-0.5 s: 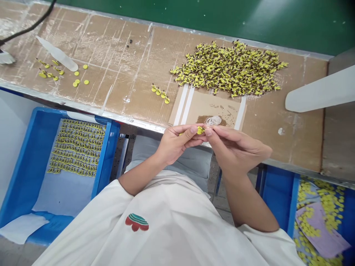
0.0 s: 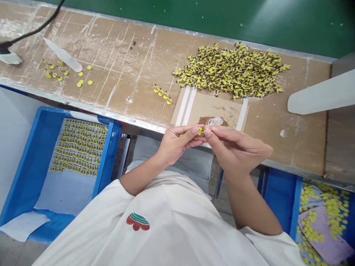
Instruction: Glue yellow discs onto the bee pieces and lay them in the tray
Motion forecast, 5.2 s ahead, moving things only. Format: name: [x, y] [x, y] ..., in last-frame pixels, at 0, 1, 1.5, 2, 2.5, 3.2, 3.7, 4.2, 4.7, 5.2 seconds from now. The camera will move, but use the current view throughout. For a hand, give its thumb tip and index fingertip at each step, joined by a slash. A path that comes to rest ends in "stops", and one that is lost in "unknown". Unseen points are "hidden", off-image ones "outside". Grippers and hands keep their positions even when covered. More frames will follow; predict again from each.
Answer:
yellow disc: [200, 132] [193, 133] [197, 135] [193, 131] [192, 131] [188, 129] [185, 129] [171, 125] [161, 118] [159, 111]
yellow and brown bee piece: [202, 131] [199, 133] [202, 134] [198, 131] [196, 131] [192, 129] [186, 129] [171, 125] [159, 117] [156, 100]
left hand: [199, 127]/[204, 126] [199, 136]/[195, 128] [203, 138]/[200, 129] [198, 134]/[196, 127] [196, 136]/[197, 128] [193, 133]/[190, 127] [187, 133]/[184, 128] [170, 128]/[170, 124] [159, 123]/[159, 117] [131, 121]/[137, 116]
right hand: [206, 134]/[213, 129] [203, 136]/[204, 133] [206, 138]/[213, 134] [201, 133]/[207, 132] [200, 131]/[205, 132] [196, 127]/[200, 128] [189, 127]/[194, 127] [172, 122]/[178, 123] [160, 113]/[165, 113] [155, 99]/[157, 98]

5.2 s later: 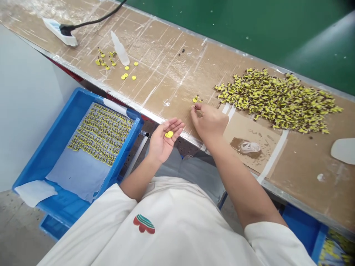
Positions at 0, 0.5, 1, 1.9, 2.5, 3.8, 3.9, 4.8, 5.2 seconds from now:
yellow disc: [196, 120] [195, 113] [193, 107] stops
yellow disc: [170, 134] [169, 134] [176, 137] [211, 146] [215, 139] [215, 136] [217, 136] [233, 124] [235, 126]
yellow and brown bee piece: hidden hidden hidden hidden hidden [283, 131] [283, 131] [273, 149] [263, 145]
left hand: [170, 123]/[176, 120] [168, 125]/[175, 120] [171, 127]/[183, 123] [214, 150]/[213, 141] [215, 139]/[213, 134] [216, 139]/[213, 131] [217, 138]/[215, 131] [232, 122]/[236, 120] [235, 124]/[239, 122]
right hand: [196, 108]/[195, 106] [195, 109]/[196, 104] [179, 143]/[179, 137] [216, 146]/[215, 144] [273, 128]/[285, 126] [282, 132]/[281, 130] [282, 133]/[281, 132] [278, 150]/[280, 148] [269, 148]/[271, 148]

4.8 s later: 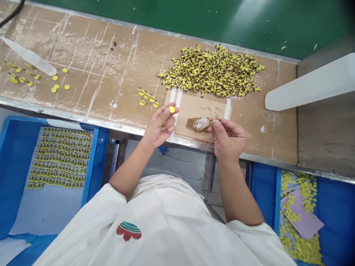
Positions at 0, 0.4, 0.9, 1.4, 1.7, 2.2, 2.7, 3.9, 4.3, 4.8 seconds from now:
yellow disc: [172, 109] [174, 111] [175, 112] [175, 112] [176, 113] [175, 112] [174, 112] [185, 123] [176, 119] [177, 120]
yellow and brown bee piece: [211, 121] [206, 120] [204, 120] [206, 120] [209, 125] [205, 123] [212, 122] [223, 123] [206, 122] [205, 122]
left hand: [170, 108]/[173, 105] [173, 110]/[176, 106] [174, 111]/[177, 106] [175, 110]/[178, 107] [175, 110]/[177, 107] [174, 111]/[178, 107] [173, 111]/[176, 107] [185, 126]/[186, 118] [177, 120]/[178, 114] [177, 120]/[179, 115]
right hand: [214, 122]/[217, 119] [209, 122]/[213, 120] [208, 121]/[212, 120] [210, 121]/[214, 120] [213, 121]/[216, 121] [208, 120]/[212, 121] [215, 119]/[219, 119] [230, 120]/[232, 122] [210, 121]/[214, 121] [209, 120]/[212, 121]

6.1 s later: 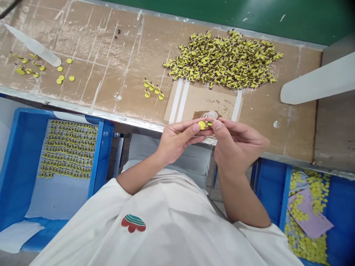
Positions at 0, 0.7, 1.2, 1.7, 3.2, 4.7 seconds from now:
yellow disc: [202, 125] [202, 125] [201, 126] [197, 125] [178, 119] [152, 118]
yellow and brown bee piece: [209, 124] [207, 125] [204, 126] [199, 125] [180, 119] [153, 118]
left hand: [202, 124]/[207, 119] [202, 125]/[207, 119] [201, 125]/[203, 120] [197, 126]/[199, 120] [179, 122]/[178, 113] [150, 121]/[151, 117]
right hand: [216, 121]/[220, 120] [214, 122]/[219, 120] [209, 127]/[216, 125] [203, 126]/[208, 123] [182, 115]/[187, 115] [152, 114]/[159, 115]

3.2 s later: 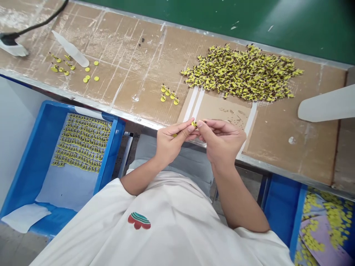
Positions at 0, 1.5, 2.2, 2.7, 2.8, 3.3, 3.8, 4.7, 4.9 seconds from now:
yellow disc: [194, 124] [168, 121] [167, 108] stops
yellow and brown bee piece: [196, 124] [169, 121] [167, 106] stops
yellow disc: hidden hidden [142, 128] [142, 128] [142, 128] [152, 133] [171, 135] [179, 128] [173, 124]
yellow disc: hidden hidden [143, 133] [143, 133] [143, 133] [152, 137] [159, 135] hidden hidden
left hand: [196, 128]/[194, 119] [167, 123]/[167, 120] [132, 111]/[148, 110] [135, 113]/[145, 113] [135, 114]/[145, 114] [146, 118]/[155, 118] [161, 122]/[166, 120] [179, 129]/[180, 123] [171, 123]/[173, 121]
right hand: [198, 121]/[202, 121] [169, 117]/[174, 118] [167, 108]/[169, 105] [167, 108]/[171, 104] [169, 109]/[173, 104] [156, 141]/[153, 137] [173, 132]/[178, 128] [192, 140]/[193, 136] [232, 113]/[236, 109]

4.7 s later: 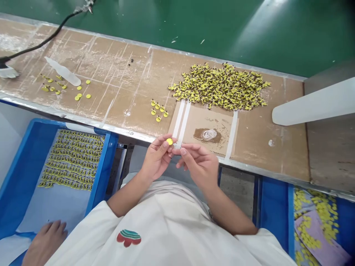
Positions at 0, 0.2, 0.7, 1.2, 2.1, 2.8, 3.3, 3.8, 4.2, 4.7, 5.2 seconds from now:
yellow disc: [169, 141] [163, 137] [166, 138] [168, 136] [176, 131] [182, 124] [182, 125] [182, 125] [181, 125] [183, 127] [191, 132]
yellow and brown bee piece: hidden hidden hidden [225, 110] [223, 121] [214, 133] [213, 132] [215, 136] [213, 133] [221, 134] [244, 135]
left hand: [169, 142]/[170, 136] [161, 137]/[163, 134] [166, 139]/[165, 134] [167, 137]/[167, 133] [176, 134]/[175, 127] [182, 123]/[184, 119] [181, 124]/[184, 120] [181, 124]/[184, 120] [181, 124]/[184, 121] [183, 127]/[184, 122] [192, 136]/[190, 127]
right hand: [181, 152]/[183, 148] [214, 125]/[218, 121] [207, 108]/[211, 107] [227, 113]/[226, 110] [226, 122]/[228, 117] [217, 133]/[221, 132] [216, 133]/[219, 132] [220, 133]/[223, 134] [216, 131]/[220, 132] [225, 131]/[229, 132] [245, 133]/[240, 137]

